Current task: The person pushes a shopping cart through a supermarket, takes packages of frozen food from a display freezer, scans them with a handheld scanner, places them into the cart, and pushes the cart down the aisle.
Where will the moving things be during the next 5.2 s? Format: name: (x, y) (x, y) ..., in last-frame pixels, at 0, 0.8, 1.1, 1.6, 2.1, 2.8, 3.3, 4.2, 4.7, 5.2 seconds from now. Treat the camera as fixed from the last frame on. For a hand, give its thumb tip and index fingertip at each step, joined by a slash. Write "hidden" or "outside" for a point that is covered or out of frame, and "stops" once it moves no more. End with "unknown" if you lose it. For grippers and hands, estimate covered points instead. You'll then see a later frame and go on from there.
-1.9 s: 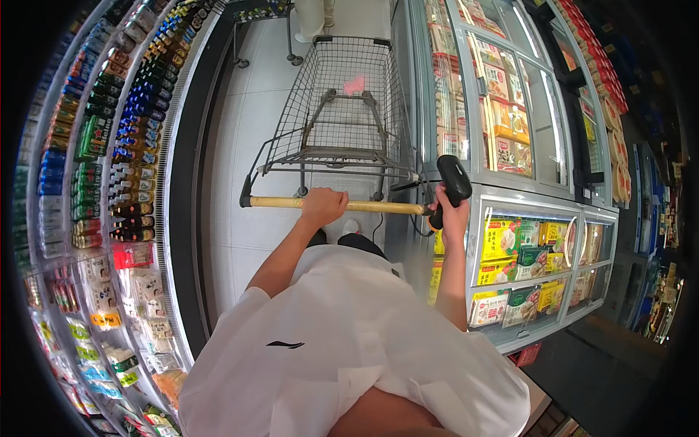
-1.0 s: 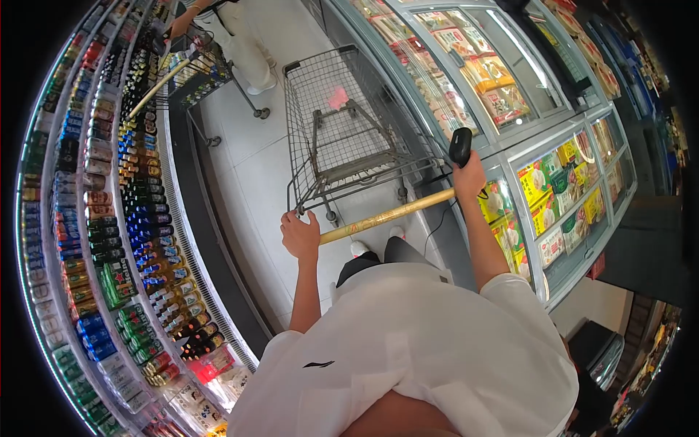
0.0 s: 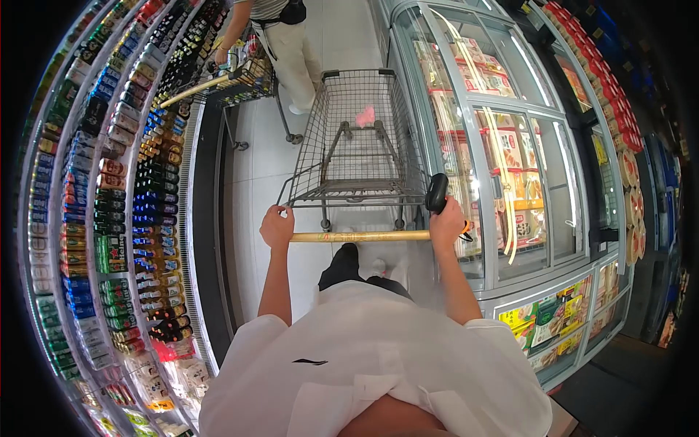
wire shopping cart with yellow handle: (358, 153) (319, 50) (319, 29) (336, 1) outside outside outside outside outside outside
black and orange handheld scanner: (437, 197) (399, 72) (393, 44) (393, 13) outside outside outside outside outside outside
left hand: (287, 208)/(283, 213) (278, 91)/(272, 100) (283, 63)/(277, 71) (296, 29)/(291, 36) (311, 15)/(308, 21) (316, 5)/(314, 10) outside/(306, 2) outside outside outside
right hand: (440, 212)/(447, 198) (404, 84)/(407, 73) (397, 53)/(399, 44) (397, 20)/(399, 12) (399, 4)/outside outside outside outside outside outside

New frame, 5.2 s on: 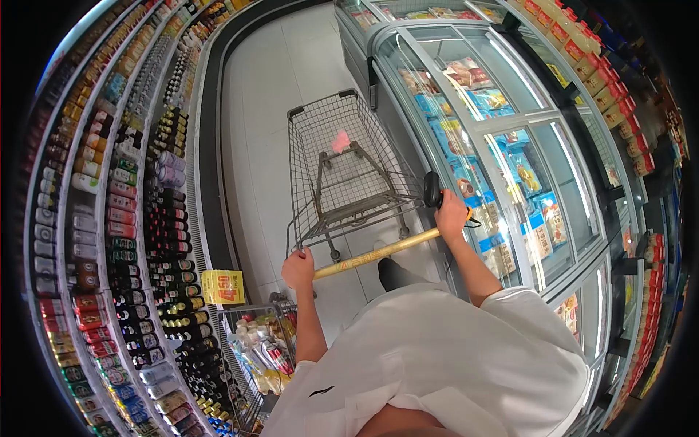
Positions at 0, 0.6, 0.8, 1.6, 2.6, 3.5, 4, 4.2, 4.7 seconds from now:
wire shopping cart with yellow handle: (346, 175) (327, 97) (317, 78) (306, 32) outside outside outside outside outside
black and orange handheld scanner: (434, 191) (398, 104) (383, 84) (354, 33) (323, 1) outside outside outside outside
left hand: (306, 248)/(304, 259) (285, 159)/(283, 171) (277, 132)/(275, 143) (270, 64)/(267, 71) (263, 19)/(260, 24) (265, 1)/(261, 5) outside outside outside
right hand: (443, 208)/(445, 194) (407, 117)/(407, 105) (391, 95)/(391, 84) (359, 39)/(359, 32) (326, 4)/outside outside outside outside outside

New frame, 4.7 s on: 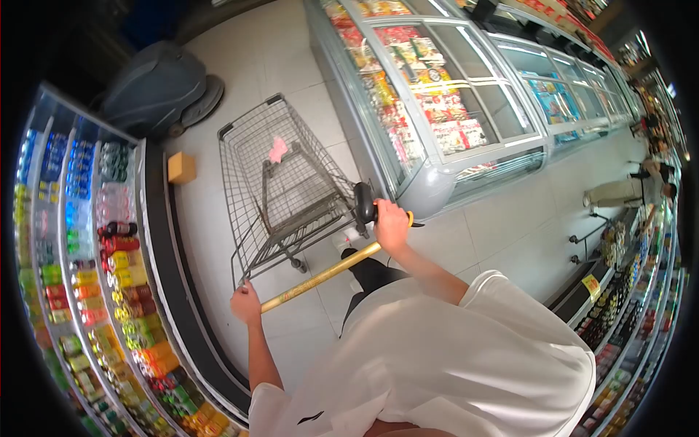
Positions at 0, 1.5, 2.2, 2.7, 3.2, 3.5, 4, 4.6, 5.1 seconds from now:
wire shopping cart with yellow handle: (292, 197) (237, 42) (236, 16) (238, 1) outside outside outside outside outside
black and orange handheld scanner: (366, 204) (281, 50) (284, 13) outside outside stops
left hand: (247, 281)/(248, 293) (185, 83)/(180, 93) (195, 55)/(191, 65) outside outside outside outside outside outside
right hand: (379, 218)/(376, 207) (285, 60)/(288, 52) (289, 18)/(290, 13) outside outside stops

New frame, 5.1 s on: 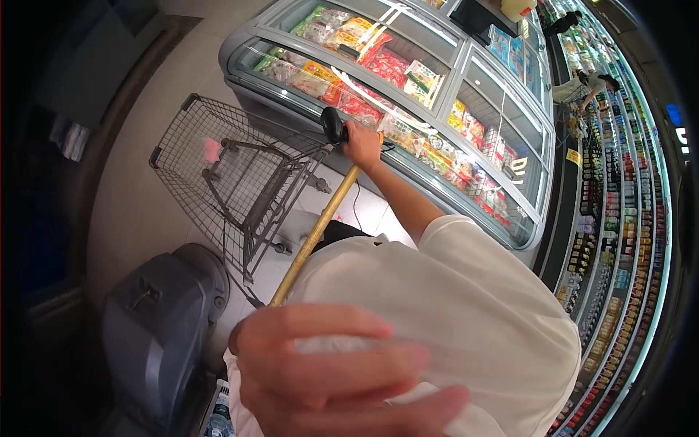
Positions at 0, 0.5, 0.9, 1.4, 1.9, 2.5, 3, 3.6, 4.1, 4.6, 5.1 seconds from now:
wire shopping cart with yellow handle: (246, 188) (254, 179) (231, 172) (221, 138) (207, 119) (149, 79) (144, 49) (164, 16) outside outside outside
black and orange handheld scanner: (334, 127) (335, 132) (314, 124) (315, 76) (274, 60) (220, 37) (193, 27) (189, 18) outside outside outside
left hand: (428, 373)/(414, 397) (234, 286)/(231, 285) (229, 272)/(217, 281) (204, 220)/(194, 228) (179, 191)/(172, 197) (129, 135)/(126, 152) (118, 98)/(111, 111) (125, 60)/(120, 65) (155, 10)/(152, 14) outside outside
right hand: (345, 140)/(346, 128) (347, 147)/(349, 136) (326, 135)/(327, 124) (327, 79)/(321, 89) (284, 60)/(277, 70) (208, 49)/(229, 38) (191, 34)/(197, 26) (190, 22)/(193, 16) outside outside outside

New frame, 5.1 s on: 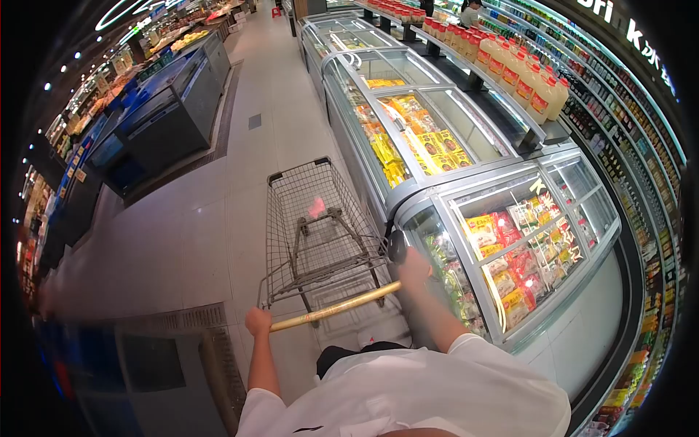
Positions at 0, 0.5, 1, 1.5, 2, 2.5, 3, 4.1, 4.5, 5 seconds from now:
wire shopping cart with yellow handle: (324, 240) (314, 201) (307, 168) (301, 146) (294, 127) (289, 113) (297, 105) (306, 97) stops
black and orange handheld scanner: (398, 248) (372, 190) (352, 148) (339, 114) (328, 87) (340, 106) (343, 105) (374, 123) (426, 126) (428, 171)
sliding glass freezer lid: (442, 131) (442, 131) (442, 131) (442, 131) (442, 131) (442, 131) (442, 131) (440, 129) (443, 123) (444, 117)
left hand: (267, 312)/(262, 315) (258, 239)/(250, 247) (245, 184)/(238, 192) (246, 147)/(238, 153) (289, 110)/(285, 115) (310, 95)/(304, 97) (304, 94)/(303, 91) (434, 114)/(435, 111) (449, 112)/(451, 108) (400, 159)/(400, 156)
right hand: (408, 261)/(408, 253) (383, 201)/(382, 192) (357, 160)/(358, 151) (340, 123)/(345, 115) (327, 95)/(332, 87) (334, 106)/(341, 108) (333, 103)/(338, 110) (367, 117)/(374, 125) (417, 123)/(421, 128) (422, 169)/(423, 175)

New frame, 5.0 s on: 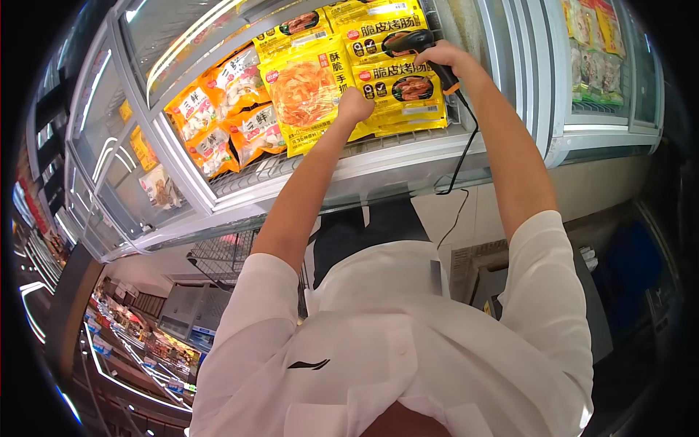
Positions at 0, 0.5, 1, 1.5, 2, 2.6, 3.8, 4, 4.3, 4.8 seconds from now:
black and orange handheld scanner: (417, 47) (419, 54) (422, 34) (245, 234) (216, 365) (229, 362) (250, 348) (258, 339) (268, 334) (271, 327)
yellow package of frozen sausages: (401, 93) (403, 91) (384, 76) (252, 220) (226, 330) (242, 336) (267, 280) (268, 255) (268, 240) (267, 238)
left hand: (375, 102)/(358, 98) (383, 92)/(371, 94) (357, 69)/(348, 72) (220, 288)/(220, 268) (231, 363)/(230, 356) (248, 363)/(247, 357) (266, 305)/(267, 299) (264, 278)/(265, 273) (263, 261)/(264, 257) (275, 261)/(277, 259)
right hand: (417, 62)/(422, 58) (418, 70)/(424, 66) (415, 56)/(419, 49) (249, 267)/(261, 233) (227, 368)/(227, 364) (238, 364)/(237, 361) (261, 354)/(261, 349) (268, 346)/(268, 341) (275, 344)/(274, 339) (277, 336)/(279, 333)

